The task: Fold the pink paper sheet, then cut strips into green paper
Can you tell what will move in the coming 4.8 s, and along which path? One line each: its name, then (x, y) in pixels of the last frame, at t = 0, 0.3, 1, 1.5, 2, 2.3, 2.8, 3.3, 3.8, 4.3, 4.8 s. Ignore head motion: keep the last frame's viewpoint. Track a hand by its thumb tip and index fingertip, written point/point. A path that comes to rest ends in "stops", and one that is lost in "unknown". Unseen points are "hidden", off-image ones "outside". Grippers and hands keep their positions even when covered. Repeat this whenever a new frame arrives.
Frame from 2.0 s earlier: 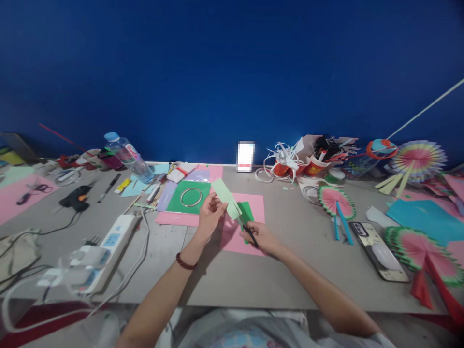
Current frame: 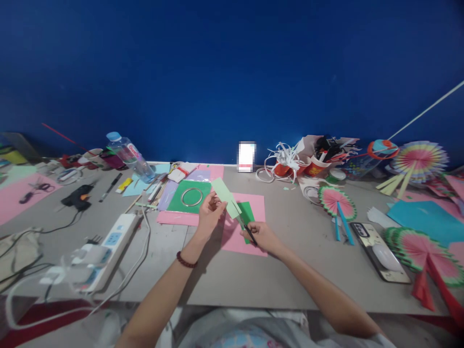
light green paper piece: (225, 197) (225, 197) (225, 197) (225, 197) (225, 197) (225, 197) (225, 199) (228, 201) (233, 206) stops
left hand: (226, 202)/(218, 194) (227, 202)/(219, 194) (227, 202)/(218, 194) (227, 202)/(218, 194) (227, 202)/(218, 194) (227, 202)/(218, 194) (228, 201)/(224, 207) (232, 205)/(227, 213) (237, 209)/(233, 216) stops

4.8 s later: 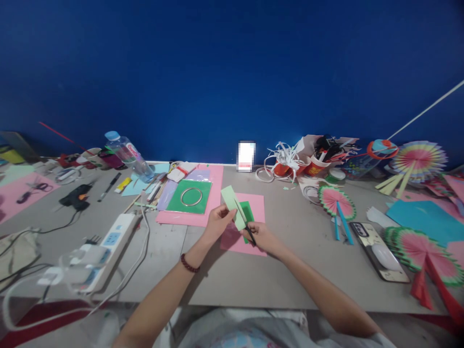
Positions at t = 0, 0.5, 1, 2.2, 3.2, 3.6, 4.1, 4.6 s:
light green paper piece: (233, 206) (233, 206) (233, 206) (232, 210) (236, 213) (236, 213) (235, 215) (238, 220)

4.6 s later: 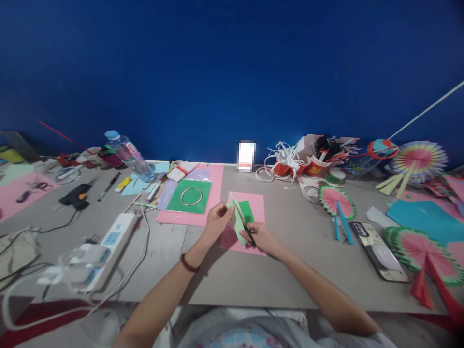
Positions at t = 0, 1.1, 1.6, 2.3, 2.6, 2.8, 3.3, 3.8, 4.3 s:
black-handled scissors: (246, 225) (246, 225) (246, 225) (250, 221) (253, 218) (253, 218) (253, 219) (253, 219) (261, 213)
light green paper piece: (238, 219) (238, 220) (237, 219) (208, 197) (204, 190) (206, 194) (196, 183) (201, 183) (201, 183)
left hand: (235, 207)/(230, 215) (236, 208)/(231, 216) (236, 208)/(231, 217) (197, 189)/(195, 196) (196, 191)/(192, 196) (201, 189)/(196, 192) (195, 192)/(198, 185) (201, 195)/(207, 187) (237, 203)/(237, 200)
right hand: (237, 233)/(248, 238) (238, 232)/(248, 238) (237, 232)/(248, 238) (243, 224)/(249, 231) (246, 220)/(251, 229) (246, 221)/(251, 229) (246, 221)/(252, 229) (246, 221)/(252, 229) (252, 214)/(257, 224)

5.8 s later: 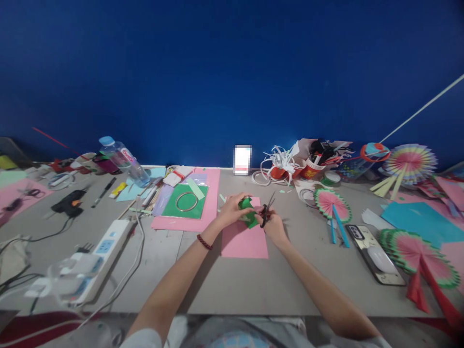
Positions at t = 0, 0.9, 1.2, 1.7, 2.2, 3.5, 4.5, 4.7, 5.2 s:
black-handled scissors: (266, 212) (277, 210) (273, 208) (262, 213) (251, 223) (246, 227) stops
dark green paper rectangle: (249, 213) (258, 199) (237, 202) (230, 201) (223, 195) stops
left hand: (254, 209)/(254, 198) (256, 206)/(256, 198) (237, 206)/(237, 195) (229, 205)/(225, 192) (224, 202)/(212, 186) (227, 205)/(216, 190) stops
right hand: (255, 215)/(258, 213) (265, 208)/(270, 208) (259, 212)/(264, 211) (251, 217)/(256, 215) (242, 228)/(247, 231) (237, 233)/(244, 236) (238, 234)/(246, 238) stops

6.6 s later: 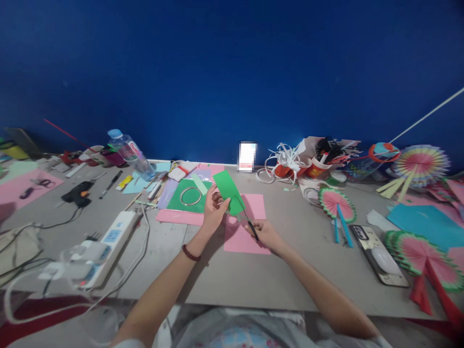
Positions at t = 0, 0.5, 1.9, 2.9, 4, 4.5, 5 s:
dark green paper rectangle: (229, 192) (227, 198) (237, 204) (236, 204) (234, 209) stops
left hand: (229, 199)/(218, 184) (231, 199)/(231, 203) (244, 209)/(242, 212) (242, 207)/(239, 210) (238, 204)/(236, 207) (237, 204)/(235, 207) (234, 201)/(233, 204)

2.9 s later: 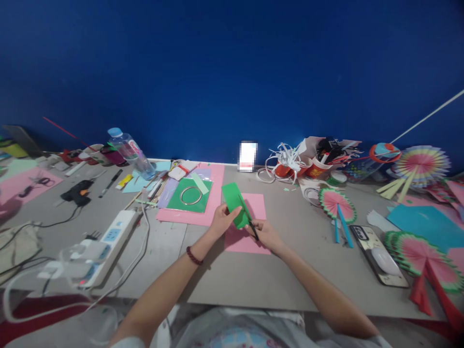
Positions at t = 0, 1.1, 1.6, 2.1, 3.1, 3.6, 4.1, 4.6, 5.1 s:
dark green paper rectangle: (236, 204) (235, 209) (235, 209) (234, 210) (236, 214) (236, 214) (235, 214) (237, 219) (240, 220)
left hand: (242, 207)/(239, 210) (238, 204)/(236, 207) (238, 204)/(236, 207) (234, 201)/(233, 204) (238, 204)/(235, 207) (237, 204)/(234, 207) (234, 202)/(232, 206) (236, 202)/(232, 209) (238, 204)/(236, 211)

